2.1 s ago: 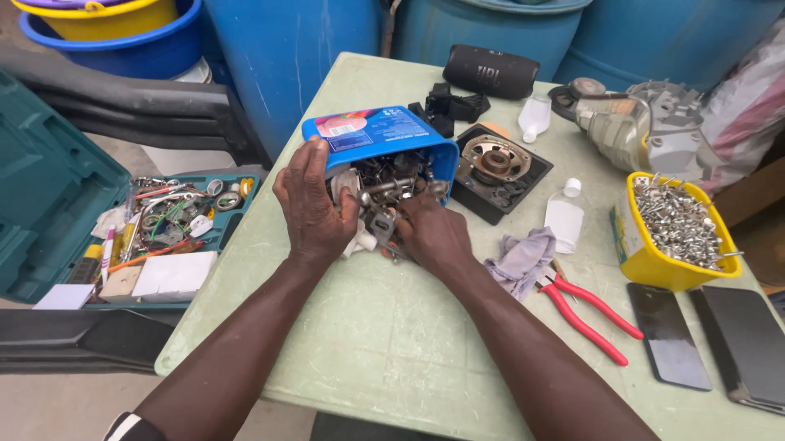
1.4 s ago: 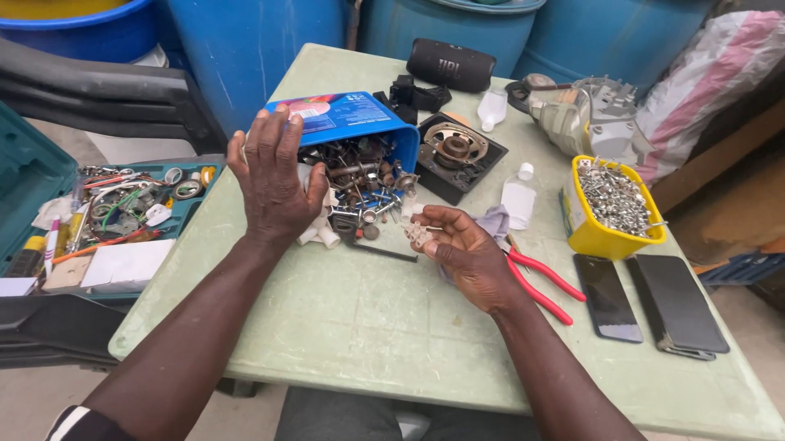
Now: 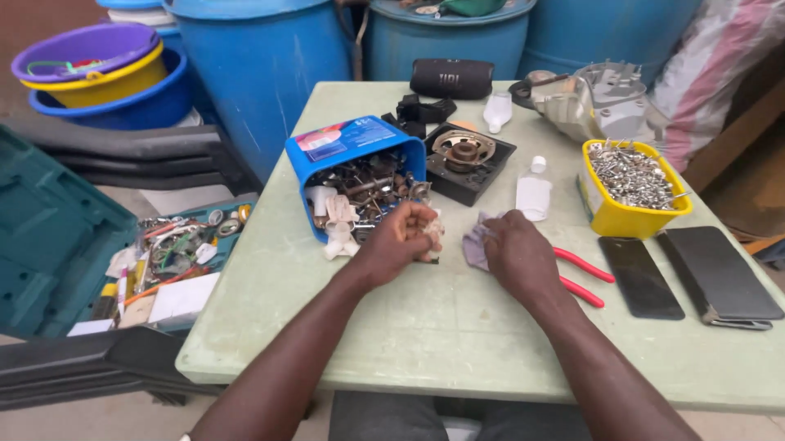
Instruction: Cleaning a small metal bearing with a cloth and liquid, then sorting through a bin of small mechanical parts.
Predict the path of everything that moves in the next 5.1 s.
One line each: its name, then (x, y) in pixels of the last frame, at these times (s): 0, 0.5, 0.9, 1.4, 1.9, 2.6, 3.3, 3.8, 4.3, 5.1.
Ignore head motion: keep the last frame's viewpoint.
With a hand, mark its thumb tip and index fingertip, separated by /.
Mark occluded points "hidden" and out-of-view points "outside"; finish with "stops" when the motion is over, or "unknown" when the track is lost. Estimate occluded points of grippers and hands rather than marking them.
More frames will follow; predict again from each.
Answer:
small white terminal block: (432, 233) (441, 238) (450, 243) (437, 251) (435, 249) (438, 262) (440, 265) (441, 265) (445, 256) (449, 266)
lilac cloth: (476, 243) (451, 251) (463, 261) (455, 255) (450, 264) (449, 289) (448, 292) (446, 297) (484, 275) (461, 282)
left hand: (435, 244)/(435, 216) (448, 258)/(455, 233) (454, 258)/(460, 227) (441, 258)/(446, 227) (446, 266)/(455, 227) (445, 275)/(449, 250) (439, 282)/(449, 265) (443, 275)/(446, 268) (445, 269)/(457, 248) (448, 281)/(456, 261)
right hand: (486, 241)/(486, 226) (463, 236)/(462, 227) (479, 244)/(481, 241) (452, 248)/(457, 229) (441, 260)/(447, 248) (447, 270)/(447, 261) (453, 270)/(451, 269) (450, 272)/(454, 274) (492, 285)/(485, 268) (460, 278)/(460, 265)

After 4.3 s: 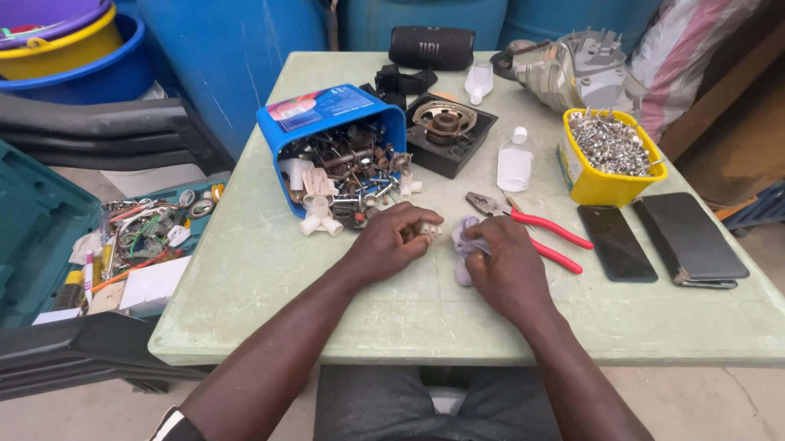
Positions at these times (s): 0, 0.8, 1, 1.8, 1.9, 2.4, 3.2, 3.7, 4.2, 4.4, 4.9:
lilac cloth: (467, 245) (446, 254) (457, 272) (464, 277) (461, 277) (463, 278) (470, 281) stops
thin metal rod: (513, 203) (513, 203) (513, 203) (513, 203) (513, 203) (513, 203) (513, 203) (513, 202) (513, 201) (513, 200) (479, 251)
right hand: (476, 255)/(469, 239) (443, 249)/(443, 237) (458, 266)/(457, 255) (453, 275)/(449, 262) (453, 275)/(450, 260) (450, 273)/(455, 256) (515, 220)/(511, 217) (501, 202)/(501, 201) (500, 200)/(506, 196) (495, 202)/(493, 190) (474, 253)/(470, 237)

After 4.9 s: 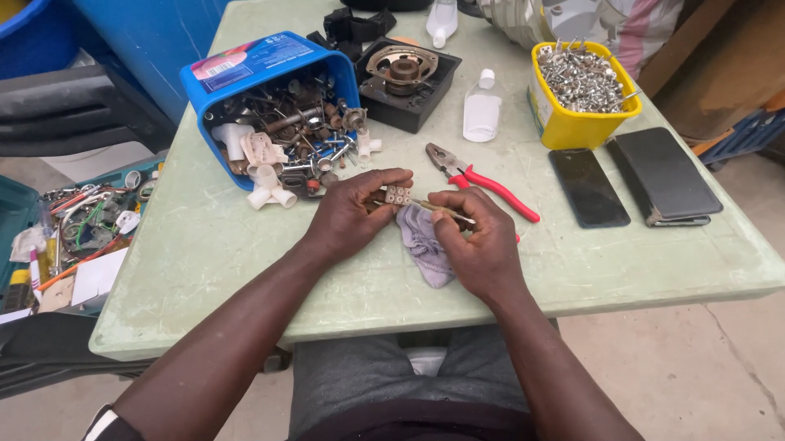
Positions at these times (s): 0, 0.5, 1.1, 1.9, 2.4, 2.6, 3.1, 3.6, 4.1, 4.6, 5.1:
small white terminal block: (396, 195) (400, 199) (401, 207) (384, 180) (364, 168) (356, 167) (373, 186) (376, 186) (386, 191) (393, 202) (398, 204)
clear bottle with white cap: (481, 109) (481, 109) (481, 109) (481, 109) (477, 114) (472, 145) (460, 197) (461, 200) (485, 190) (473, 193) (474, 184)
left hand: (394, 208)/(409, 169) (396, 210)/(413, 178) (400, 219)/(417, 189) (391, 188)/(395, 178) (371, 168)/(376, 161) (365, 170)/(370, 156) (378, 194)/(390, 154) (380, 196)/(392, 168) (393, 204)/(399, 177) (400, 216)/(386, 141) (400, 218)/(381, 134)
right hand: (436, 213)/(430, 196) (440, 204)/(436, 204) (434, 208)/(427, 204) (519, 98)/(499, 105) (491, 119)/(514, 125) (512, 164)/(505, 166) (498, 202)/(483, 197) (497, 197)/(490, 196) (538, 182)/(516, 194) (510, 188)/(515, 167) (513, 174)/(518, 151)

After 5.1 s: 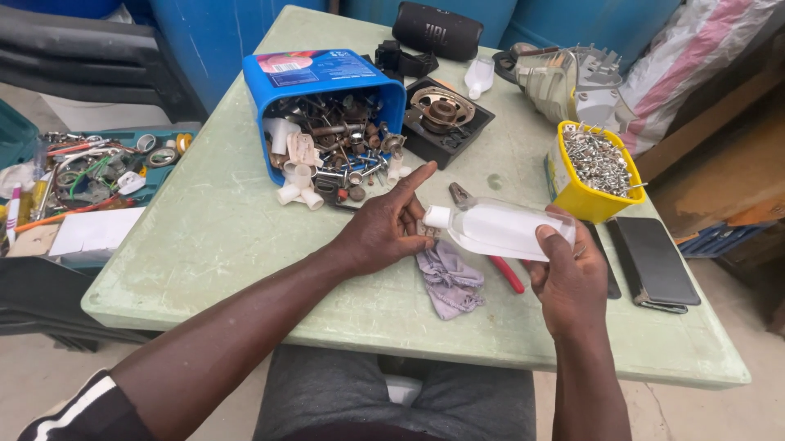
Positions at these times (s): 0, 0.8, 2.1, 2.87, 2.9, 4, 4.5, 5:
clear bottle with white cap: (503, 229) (502, 217) (501, 212) (506, 213) (506, 213) (508, 212) stops
right hand: (544, 228)/(547, 209) (546, 202)/(544, 200) (544, 196)/(541, 197) (554, 197)/(548, 202) (555, 197)/(549, 204) (557, 196)/(548, 196) (557, 195)/(547, 198) (564, 194)/(552, 198)

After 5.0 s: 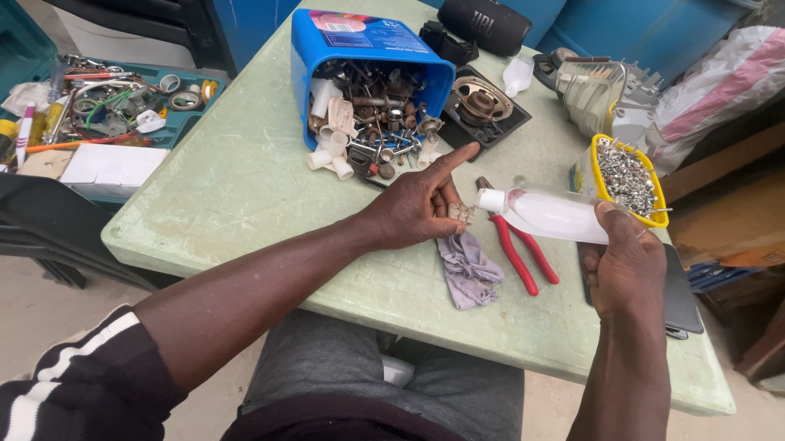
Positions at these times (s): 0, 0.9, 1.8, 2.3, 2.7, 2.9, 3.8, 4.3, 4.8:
clear bottle with white cap: (547, 213) (549, 217) (548, 219) (552, 217) (543, 214) (539, 214) (542, 214) (532, 213) (530, 212)
right hand: (603, 204)/(587, 206) (605, 207)/(591, 212) (603, 210)/(591, 212) (608, 208)/(598, 209) (600, 203)/(582, 208) (594, 203)/(580, 207) (595, 205)/(580, 205) (587, 203)/(581, 202) (583, 203)/(579, 201)

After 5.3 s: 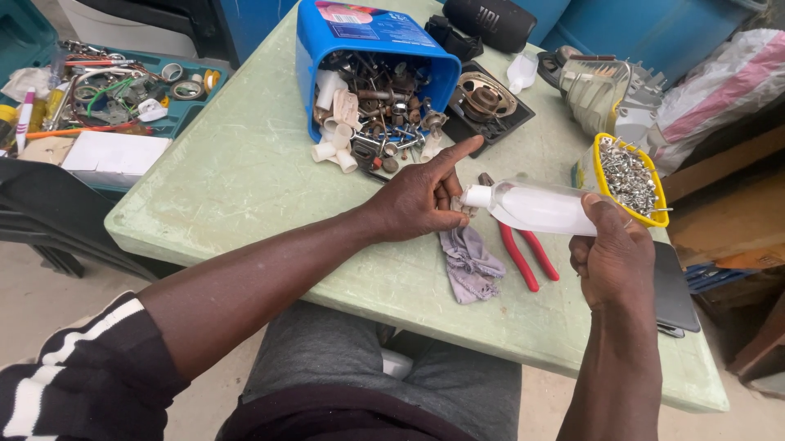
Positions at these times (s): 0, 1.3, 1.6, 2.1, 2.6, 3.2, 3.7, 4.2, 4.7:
left hand: (466, 223)/(478, 136) (451, 214)/(478, 151) (456, 210)/(476, 172) (460, 206)/(465, 175) (469, 208)/(471, 155) (458, 213)/(470, 155) (455, 212)/(470, 154) (456, 215)/(470, 153) (460, 218)/(471, 154)
right hand: (589, 199)/(584, 194) (599, 213)/(574, 220) (596, 213)/(575, 219) (601, 215)/(575, 221) (601, 217)/(575, 223) (599, 218)/(576, 225) (594, 219)/(573, 227) (590, 215)/(571, 222) (589, 207)/(576, 214)

